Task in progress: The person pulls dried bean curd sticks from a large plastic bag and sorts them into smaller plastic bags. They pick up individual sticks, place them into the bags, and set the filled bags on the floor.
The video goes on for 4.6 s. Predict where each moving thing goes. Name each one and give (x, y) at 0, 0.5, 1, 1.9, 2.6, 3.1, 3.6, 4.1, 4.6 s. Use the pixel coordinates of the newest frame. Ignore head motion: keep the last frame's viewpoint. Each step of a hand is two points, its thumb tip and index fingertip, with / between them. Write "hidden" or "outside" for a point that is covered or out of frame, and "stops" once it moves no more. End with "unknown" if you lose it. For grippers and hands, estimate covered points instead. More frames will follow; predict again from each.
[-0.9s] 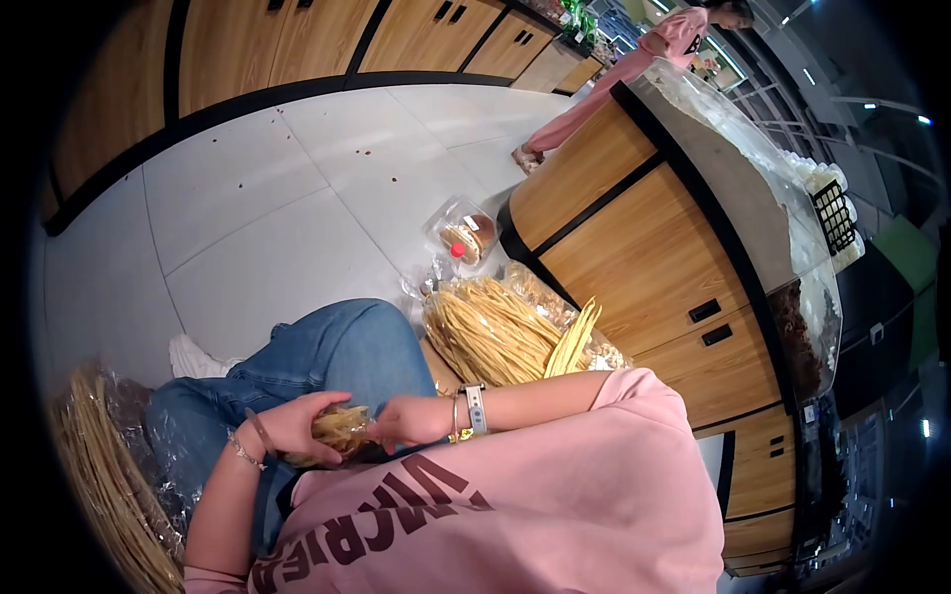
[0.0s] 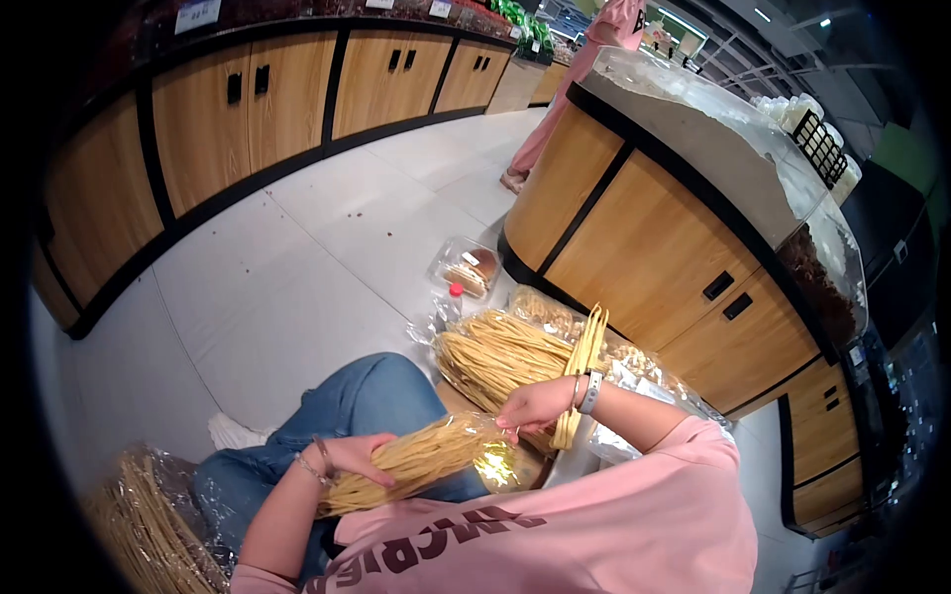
small clear bag of dried bean curd sticks: (412, 462) (380, 424) (364, 442) (383, 499) (404, 486) (396, 496) (382, 501) (386, 503) (389, 514)
left hand: (394, 487)/(407, 453) (373, 466)/(346, 397) (369, 458)/(324, 432) (342, 531)/(329, 478) (422, 488)/(422, 442) (411, 460)/(379, 419) (375, 460)/(329, 432) (366, 508)/(348, 462) (397, 515)/(385, 469)
right hand: (497, 424)/(519, 443) (469, 399)/(482, 428) (448, 426)/(456, 454) (416, 493)/(426, 469) (434, 465)/(442, 451) (399, 434)/(394, 421) (346, 440)/(345, 424) (390, 474)/(395, 457) (399, 477)/(397, 467)

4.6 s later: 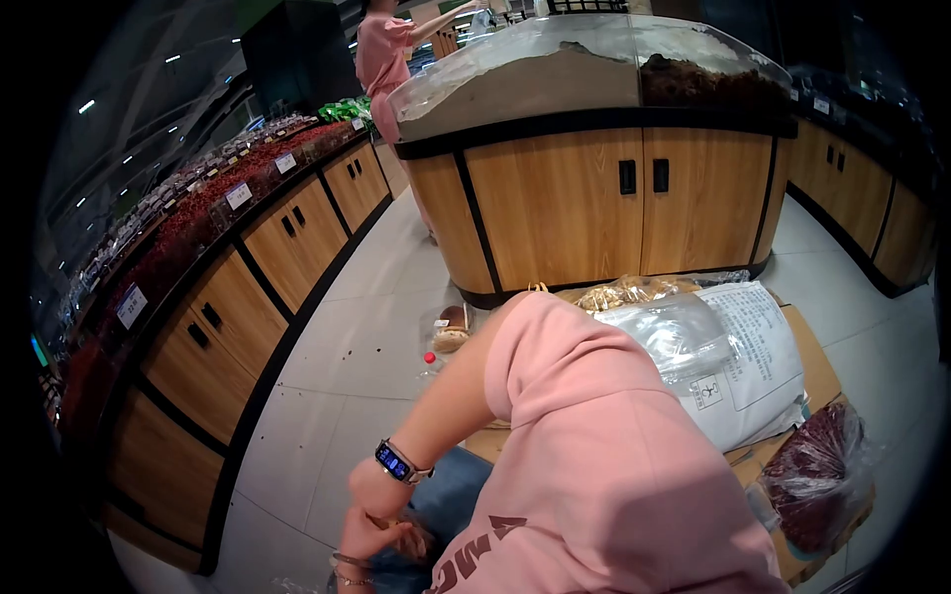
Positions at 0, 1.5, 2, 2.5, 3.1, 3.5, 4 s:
small clear bag of dried bean curd sticks: (404, 535) (381, 523) (399, 530) (411, 538) (399, 533) (390, 526) (383, 525)
left hand: (409, 533)/(392, 506) (373, 515)/(343, 504) (399, 527)/(379, 507) (419, 531)/(410, 507) (396, 519)/(388, 504) (375, 505)/(371, 495) (352, 497)/(351, 493)
right hand: (391, 505)/(389, 499) (348, 502)/(342, 494) (392, 521)/(383, 508) (402, 511)/(396, 507) (380, 504)/(377, 500) (362, 501)/(353, 496) (347, 500)/(301, 488)

